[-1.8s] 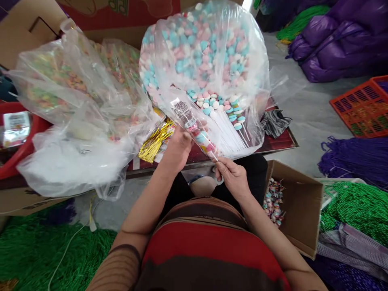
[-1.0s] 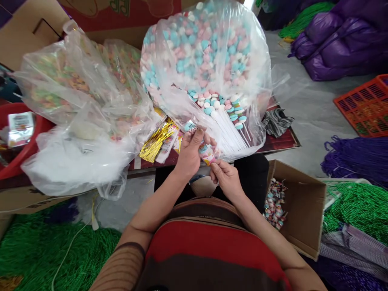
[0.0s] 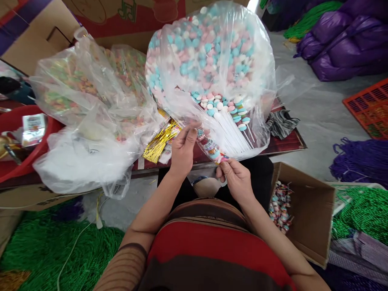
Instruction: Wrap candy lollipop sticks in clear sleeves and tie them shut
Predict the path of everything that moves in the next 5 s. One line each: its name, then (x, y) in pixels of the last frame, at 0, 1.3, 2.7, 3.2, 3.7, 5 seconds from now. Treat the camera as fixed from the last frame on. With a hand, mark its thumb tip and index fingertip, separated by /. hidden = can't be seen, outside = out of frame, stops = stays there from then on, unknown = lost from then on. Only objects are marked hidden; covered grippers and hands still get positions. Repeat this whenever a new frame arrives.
candy skewer in printed clear sleeve: (207, 144) (218, 184) (217, 166) (218, 164) (218, 164) (215, 162)
left hand: (196, 129)/(200, 124) (216, 214)/(211, 208) (208, 180)/(206, 188) (208, 178)/(205, 184) (208, 175)/(203, 184) (207, 172)/(204, 178)
right hand: (220, 162)/(217, 170) (225, 166)/(222, 160) (230, 157)/(229, 152) (233, 155)/(230, 151) (236, 155)/(230, 150) (232, 157)/(228, 150)

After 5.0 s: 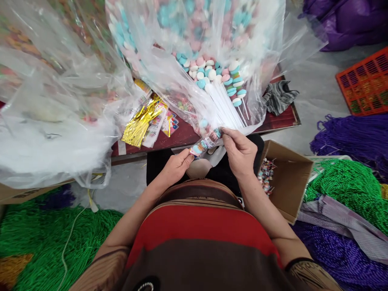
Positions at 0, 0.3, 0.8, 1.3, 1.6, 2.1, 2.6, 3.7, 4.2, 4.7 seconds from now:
candy skewer in printed clear sleeve: (206, 143) (204, 145) (212, 157) (227, 157) (224, 161) (218, 155) (201, 123) (186, 122) (221, 148) (235, 135)
left hand: (196, 154)/(194, 161) (197, 154)/(194, 162) (207, 167)/(203, 173) unknown
right hand: (224, 136)/(220, 129) (219, 139)/(216, 132) (223, 145)/(218, 140) (237, 142)/(231, 136) (236, 144)/(231, 142) (231, 142)/(225, 141) (212, 152)/(205, 155) (195, 151)/(193, 159) (231, 156)/(206, 135) (218, 151)/(214, 140)

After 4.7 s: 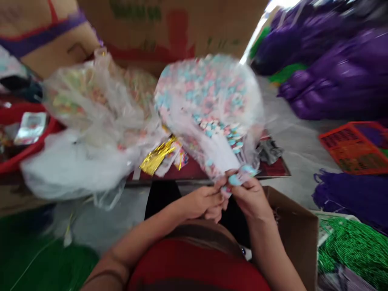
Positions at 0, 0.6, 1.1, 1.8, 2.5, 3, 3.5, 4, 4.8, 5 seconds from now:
candy skewer in printed clear sleeve: (238, 179) (152, 149) (153, 151) (155, 151) (159, 150) (162, 151) (163, 150) (177, 151) (187, 152) (191, 156)
gold twist tie: hidden hidden hidden (187, 160) (191, 162) (184, 163) (185, 160) (179, 164) (182, 166) (183, 169)
left hand: (226, 195)/(224, 207) (156, 159)/(161, 166) (157, 162)/(162, 167) (159, 160)/(163, 167) (162, 160)/(166, 167) (164, 160)/(169, 167) (166, 159)/(169, 166) (177, 162)/(180, 167) (183, 162)/(185, 170) (184, 165)/(183, 176)
right hand: (225, 190)/(221, 180) (179, 164)/(182, 161) (186, 165)/(188, 164) (190, 164)/(191, 163) (194, 160)/(193, 159) (187, 161)/(185, 161) (187, 157)/(186, 159) (183, 165)/(181, 166) (186, 168)/(187, 171) (185, 170)/(190, 175)

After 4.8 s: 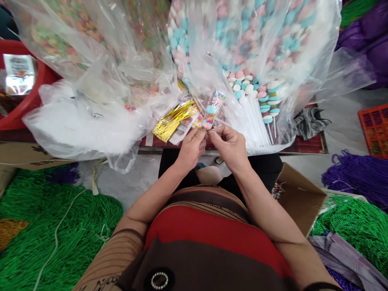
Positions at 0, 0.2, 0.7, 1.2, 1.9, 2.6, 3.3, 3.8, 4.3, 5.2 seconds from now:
candy skewer in printed clear sleeve: (212, 112) (218, 117) (228, 117) (226, 110) (232, 128) (210, 124) (264, 148) (299, 219) hidden hidden
gold twist tie: (204, 130) (206, 133) (216, 137) (213, 128) (239, 114) (213, 152) (295, 151) hidden hidden hidden
clear printed sleeve: (196, 120) (196, 120) (196, 120) (196, 120) (196, 120) (196, 120) (196, 120) (196, 120) (197, 120) (214, 128)
left hand: (206, 124)/(207, 134) (208, 128)/(205, 142) (216, 129)/(214, 146) (215, 121)/(211, 137) (214, 116)/(236, 158) (207, 117)/(217, 132) (235, 161)/(242, 163) (188, 126)/(190, 123) (201, 122)/(196, 118) (222, 135)/(220, 135)
right hand: (209, 131)/(209, 136) (208, 135)/(212, 141) (216, 136)/(216, 138) (217, 131)/(216, 134) (238, 124)/(233, 125) (223, 139)/(216, 141) (283, 151)/(278, 148) (312, 193)/(312, 196) (238, 146)/(232, 142) (216, 120)/(214, 121)

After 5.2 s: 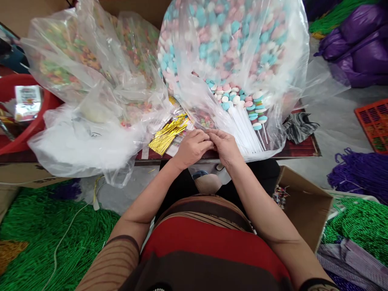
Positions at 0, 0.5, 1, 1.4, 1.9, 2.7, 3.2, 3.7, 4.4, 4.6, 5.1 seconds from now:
clear printed sleeve: (205, 139) (215, 135) (213, 138) (207, 135) (214, 145) (214, 145) (216, 148) (218, 141) (214, 124) (212, 126) (215, 133)
pastel candy skewer: (260, 109) (260, 109) (260, 109) (260, 109) (260, 109) (260, 109) (260, 109) (260, 109) (268, 103) (278, 106) (252, 141)
left hand: (214, 145)/(212, 145) (205, 126)/(203, 121) (209, 128)/(207, 127) (205, 129)/(201, 130) (213, 146)/(208, 139) (205, 134)/(200, 148) (219, 152)/(219, 154) (215, 142)/(210, 145) (213, 131)/(209, 135) (210, 129)/(207, 132) (213, 135)/(209, 136)
right hand: (206, 132)/(205, 132) (231, 128)/(231, 121) (229, 138)/(229, 129) (219, 145)/(215, 136) (236, 139)/(235, 154) (227, 145)/(226, 137) (228, 142)/(232, 157) (266, 125)/(257, 128) (273, 125)/(268, 125) (282, 132)/(275, 131) (282, 154)/(277, 151)

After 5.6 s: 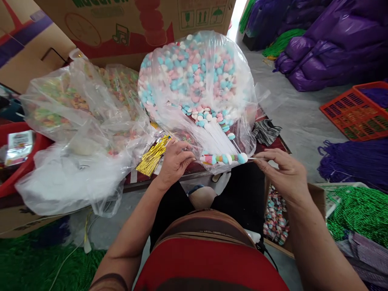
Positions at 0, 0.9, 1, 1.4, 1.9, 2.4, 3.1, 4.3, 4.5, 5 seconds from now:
clear printed sleeve: (194, 154) (187, 134) (186, 132) (190, 129) (180, 135) (189, 130) (177, 142) (185, 136) (179, 130) (175, 134)
pastel candy skewer: (224, 159) (211, 155) (209, 155) (208, 153) (202, 155) (204, 157) (199, 156) (197, 157) (194, 154) (194, 153)
left hand: (193, 157)/(193, 156) (194, 138)/(180, 118) (196, 137)/(203, 128) (209, 150)/(212, 147) (197, 138)/(200, 136) (211, 147)/(211, 151) (183, 133)/(189, 142) (204, 144)/(202, 159) (202, 142)/(201, 153) (171, 132)/(187, 133)
right hand: (256, 159)/(255, 157) (230, 171)/(228, 168) (227, 171)/(224, 168) (225, 167)/(220, 171) (219, 172)/(217, 170) (220, 173)/(216, 183) (223, 176)/(219, 178) (213, 179)/(209, 176) (211, 180)/(207, 175) (215, 179)/(210, 177)

